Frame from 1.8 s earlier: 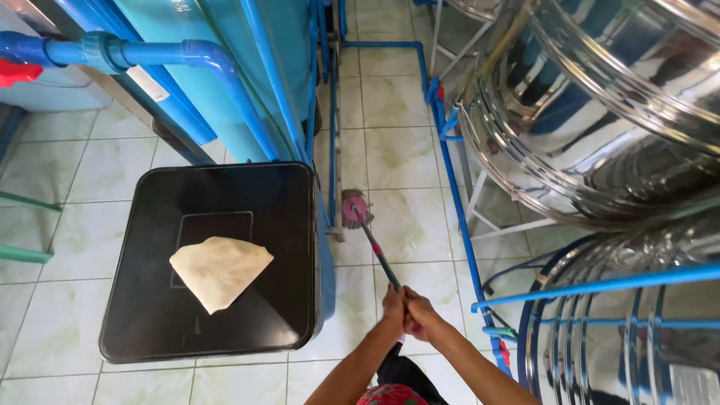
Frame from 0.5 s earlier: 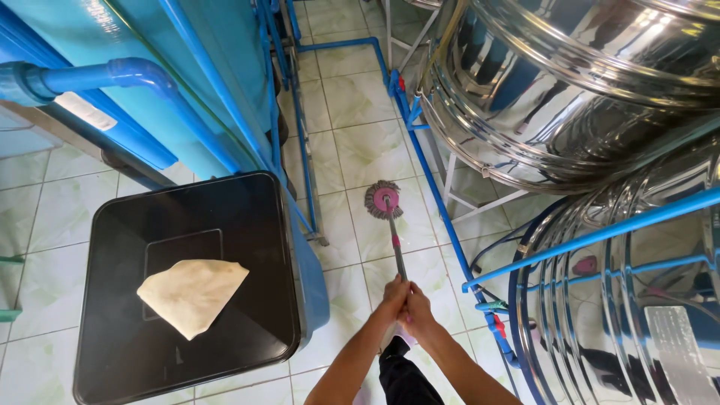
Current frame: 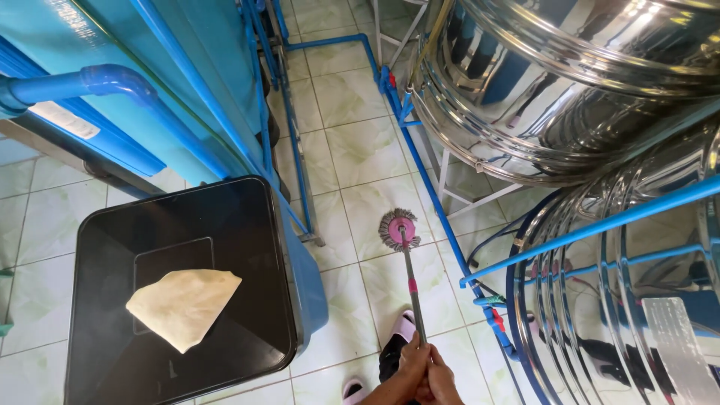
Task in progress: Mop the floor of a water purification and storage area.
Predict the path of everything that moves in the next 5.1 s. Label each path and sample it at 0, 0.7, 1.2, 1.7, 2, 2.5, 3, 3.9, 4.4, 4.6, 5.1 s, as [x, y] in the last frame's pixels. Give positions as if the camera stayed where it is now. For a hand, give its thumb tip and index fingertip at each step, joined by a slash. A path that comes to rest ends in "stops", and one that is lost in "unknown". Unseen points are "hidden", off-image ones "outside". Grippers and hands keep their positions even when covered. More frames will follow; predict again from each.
pink spin mop with grey handle: [412, 286] [428, 261] [431, 260] [427, 203] [415, 174] [396, 123] [384, 158] [360, 179] [331, 121] [322, 97] [315, 92]
left hand: [427, 341]/[418, 331] [444, 316]/[440, 311] [452, 310]/[439, 301] [446, 246]/[436, 243] [432, 213]/[423, 212] [404, 157]/[403, 157] [400, 200]/[398, 197] [390, 208]/[388, 211] [359, 148]/[357, 150] [348, 123]/[346, 125] [337, 114]/[334, 117]
right hand: [426, 352]/[425, 340] [444, 324]/[438, 314] [453, 320]/[451, 312] [447, 252]/[445, 244] [434, 215]/[432, 210] [406, 153]/[408, 152] [403, 193]/[405, 190] [387, 207]/[385, 214] [356, 148]/[351, 147] [345, 126]/[340, 124] [336, 122]/[332, 122]

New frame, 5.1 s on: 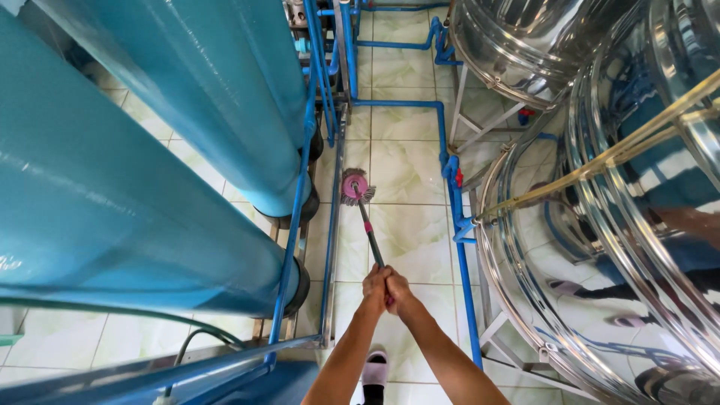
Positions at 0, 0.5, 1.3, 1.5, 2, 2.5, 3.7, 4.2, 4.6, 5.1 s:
pink spin mop with grey handle: [368, 227] [370, 320] [371, 366] [371, 326] [385, 247] [372, 241] [366, 162] [366, 165] [364, 212] [373, 256]
left hand: [387, 269]/[384, 262] [407, 380]/[396, 365] outside [398, 390]/[398, 383] [404, 285]/[403, 285] [385, 286]/[386, 287] [379, 199]/[379, 199] [378, 205]/[374, 202] [380, 263]/[377, 256] [394, 311]/[391, 303]
right hand: [385, 270]/[380, 270] [401, 387]/[395, 373] outside [395, 388]/[387, 379] [400, 291]/[394, 287] [379, 288]/[376, 281] [376, 203]/[373, 204] [375, 207]/[369, 205] [381, 264]/[378, 255] [392, 315]/[387, 303]

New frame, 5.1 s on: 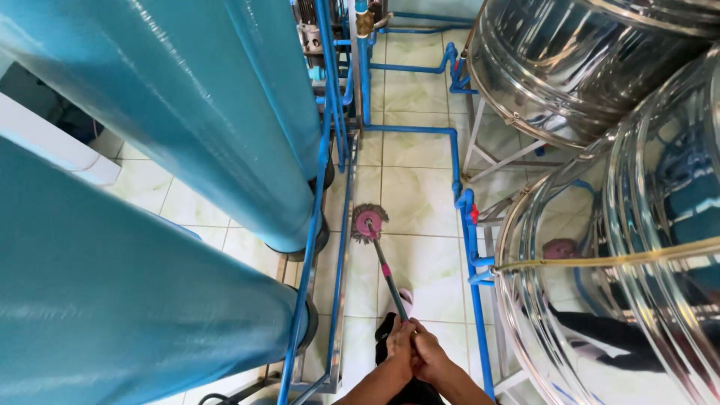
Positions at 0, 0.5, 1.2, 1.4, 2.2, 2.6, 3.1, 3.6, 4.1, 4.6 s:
pink spin mop with grey handle: [386, 270] [383, 261] [372, 212] [374, 215] [406, 276] [411, 260] [416, 238] [413, 187] [421, 224] [430, 209]
left hand: [410, 324]/[405, 316] [408, 304]/[406, 298] [393, 249]/[392, 248] [395, 257]/[395, 254] [422, 330]/[419, 329] [425, 313]/[422, 306] [430, 282]/[431, 281] [427, 220]/[425, 221] [432, 277]/[431, 274] [439, 255]/[439, 256]
right hand: [408, 328]/[402, 316] [408, 311]/[400, 303] [390, 251]/[385, 248] [393, 261]/[388, 258] [419, 333]/[412, 328] [421, 316]/[418, 311] [427, 285]/[425, 287] [419, 226]/[422, 230] [430, 280]/[423, 276] [436, 256]/[432, 262]

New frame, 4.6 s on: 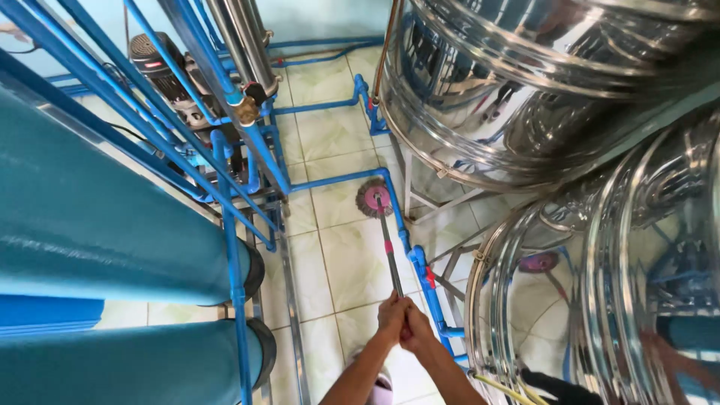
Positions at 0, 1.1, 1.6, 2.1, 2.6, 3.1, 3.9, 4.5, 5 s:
pink spin mop with grey handle: [388, 246] [409, 328] [418, 369] [417, 361] [414, 330] [415, 330] [418, 330] outside outside
left hand: [407, 297]/[408, 298] [427, 403]/[416, 384] outside outside/[421, 401] [429, 392]/[422, 372] [431, 404]/[423, 379] [431, 399]/[420, 374] outside outside
right hand: [405, 296]/[402, 304] [426, 403]/[419, 401] outside outside [423, 393]/[424, 391] [426, 404]/outside [422, 401]/[424, 397] outside outside

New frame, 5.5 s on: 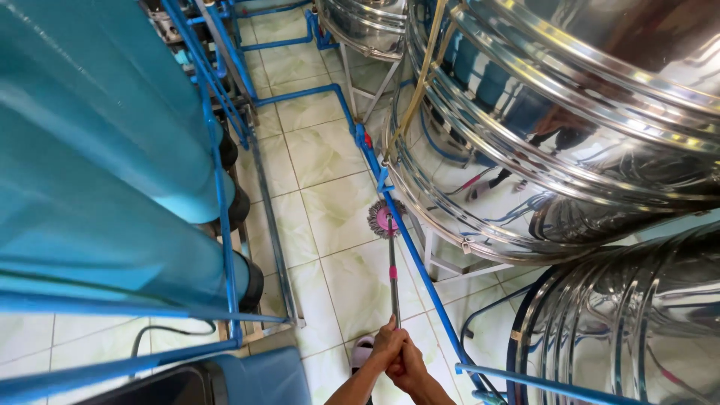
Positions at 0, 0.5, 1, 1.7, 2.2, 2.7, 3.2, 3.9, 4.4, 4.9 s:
pink spin mop with grey handle: [393, 272] [392, 362] [375, 340] [350, 228] [344, 318] [333, 338] [329, 322] [341, 335] [361, 330] [404, 358]
left hand: [405, 336]/[394, 316] outside [414, 402]/[402, 385] [368, 273]/[376, 279] [385, 363]/[392, 379] [373, 380]/[382, 380] [376, 366]/[375, 362] [383, 377]/[388, 380] [398, 379]/[402, 379] outside
right hand: [401, 331]/[399, 345] outside outside [367, 266]/[370, 259] [390, 380]/[383, 365] [382, 397]/[374, 381] [377, 375]/[371, 362] [388, 390]/[383, 381] [407, 397]/[399, 390] outside

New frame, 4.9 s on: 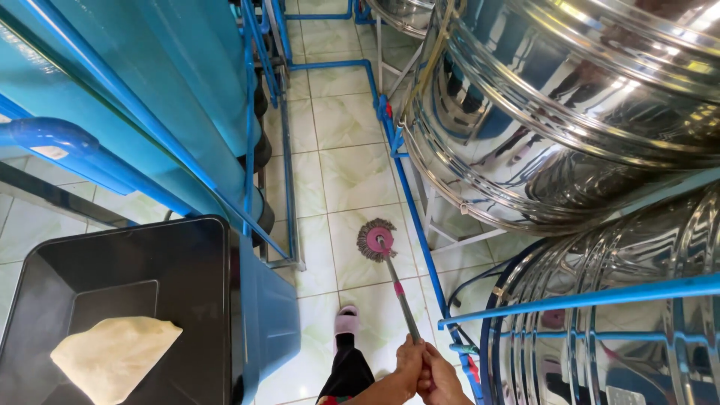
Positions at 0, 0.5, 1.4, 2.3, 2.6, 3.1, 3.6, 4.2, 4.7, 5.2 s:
pink spin mop with grey handle: [398, 288] [391, 231] [395, 175] [396, 338] [386, 310] [363, 295] [342, 382] [325, 314] outside outside
left hand: [420, 340]/[422, 347] [405, 272]/[408, 274] [403, 212]/[404, 213] [422, 398]/[410, 389] [406, 362]/[398, 354] [371, 343]/[374, 334] outside [351, 359]/[345, 348] outside outside
right hand: [425, 348]/[419, 342] [408, 278]/[405, 271] [405, 213]/[402, 208] outside/[425, 402] [409, 373]/[403, 364] [375, 353]/[373, 342] outside [350, 368]/[348, 359] outside outside

